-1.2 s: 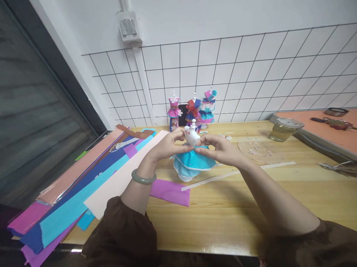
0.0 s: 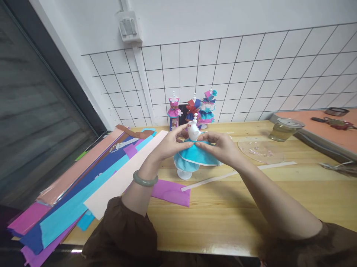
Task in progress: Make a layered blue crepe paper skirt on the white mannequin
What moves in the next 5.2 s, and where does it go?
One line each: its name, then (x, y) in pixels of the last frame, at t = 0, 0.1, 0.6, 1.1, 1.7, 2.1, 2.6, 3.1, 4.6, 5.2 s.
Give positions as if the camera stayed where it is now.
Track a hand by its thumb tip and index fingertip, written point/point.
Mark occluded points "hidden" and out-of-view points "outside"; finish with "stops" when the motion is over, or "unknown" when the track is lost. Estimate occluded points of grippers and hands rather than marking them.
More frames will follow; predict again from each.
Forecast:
left hand: (194, 144)/(193, 123) (193, 143)/(192, 123) (193, 143)/(193, 124) (194, 144)/(194, 124) (199, 143)/(200, 129) (193, 141)/(196, 129) (193, 143)/(197, 130) stops

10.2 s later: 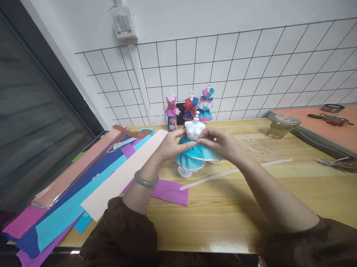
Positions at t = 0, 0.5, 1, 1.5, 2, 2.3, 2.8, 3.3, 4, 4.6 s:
white mini mannequin with blue skirt: (191, 145) (188, 144) (188, 144) (189, 144) (190, 145) (190, 145) (190, 144) (182, 148) (181, 152) (189, 151)
blue crepe paper strip with white trim: (202, 151) (202, 151) (201, 149) (200, 149) (201, 150) (200, 150) (199, 150) (189, 140) (188, 139) (197, 152)
left hand: (197, 144)/(198, 134) (193, 140)/(193, 135) (193, 141)/(192, 131) (193, 141)/(192, 132) (194, 143)/(193, 134) (194, 143)/(193, 134) (197, 142)/(195, 134) (185, 132)/(183, 129) (182, 132)/(178, 136) (194, 140)/(193, 133)
right hand: (197, 141)/(200, 141) (199, 142)/(199, 144) (199, 140)/(198, 143) (199, 143)/(196, 143) (199, 141)/(199, 142) (198, 141)/(198, 141) (196, 141)/(198, 140) (194, 148)/(187, 142) (190, 155)/(185, 157) (198, 139)/(196, 139)

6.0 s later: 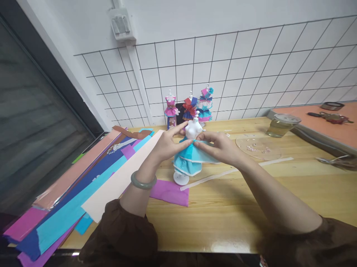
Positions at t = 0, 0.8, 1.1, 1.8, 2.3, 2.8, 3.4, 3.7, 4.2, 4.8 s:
white mini mannequin with blue skirt: (189, 148) (182, 145) (186, 148) (189, 152) (188, 153) stops
blue crepe paper strip with white trim: (201, 154) (193, 164) (205, 162) (209, 157) (209, 158) (211, 159) (213, 159) (213, 159) (212, 161) (212, 162)
left hand: (192, 142)/(189, 121) (180, 140)/(181, 121) (187, 143)/(189, 126) (196, 140)/(196, 135) (195, 142)/(194, 136) (194, 142)/(193, 135) (193, 141)/(192, 133) stops
right hand: (196, 144)/(196, 147) (193, 172)/(189, 163) (194, 153)/(191, 151) (197, 148)/(198, 149) (196, 149)/(200, 150) (197, 150)/(202, 153) (200, 148)/(209, 153) (200, 148)/(210, 154) (204, 148)/(205, 154) (205, 149)/(205, 154)

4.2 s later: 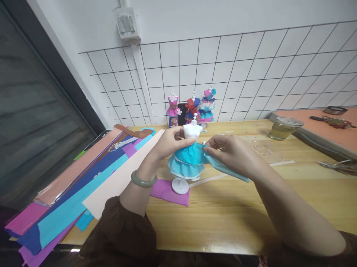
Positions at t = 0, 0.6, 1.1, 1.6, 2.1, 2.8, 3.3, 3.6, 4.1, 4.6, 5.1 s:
blue crepe paper strip with white trim: (215, 161) (214, 162) (214, 163) (210, 161) (209, 159) (205, 155) (209, 157) (208, 157) (205, 154) stops
right hand: (207, 148)/(207, 154) (208, 149)/(207, 154) (209, 150)/(207, 155) (198, 148)/(198, 151) (198, 147)/(199, 149) (199, 146)/(199, 150) (199, 141)/(201, 151) (198, 145)/(202, 151) (201, 146)/(201, 150) stops

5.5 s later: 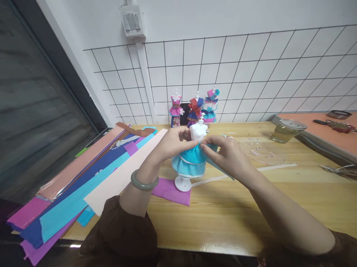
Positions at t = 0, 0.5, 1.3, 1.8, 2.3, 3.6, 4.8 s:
left hand: (201, 143)/(198, 139) (200, 144)/(200, 136) (195, 144)/(199, 138) (196, 144)/(198, 137) (196, 144)/(198, 136) (200, 143)/(198, 136) (198, 145)/(203, 128)

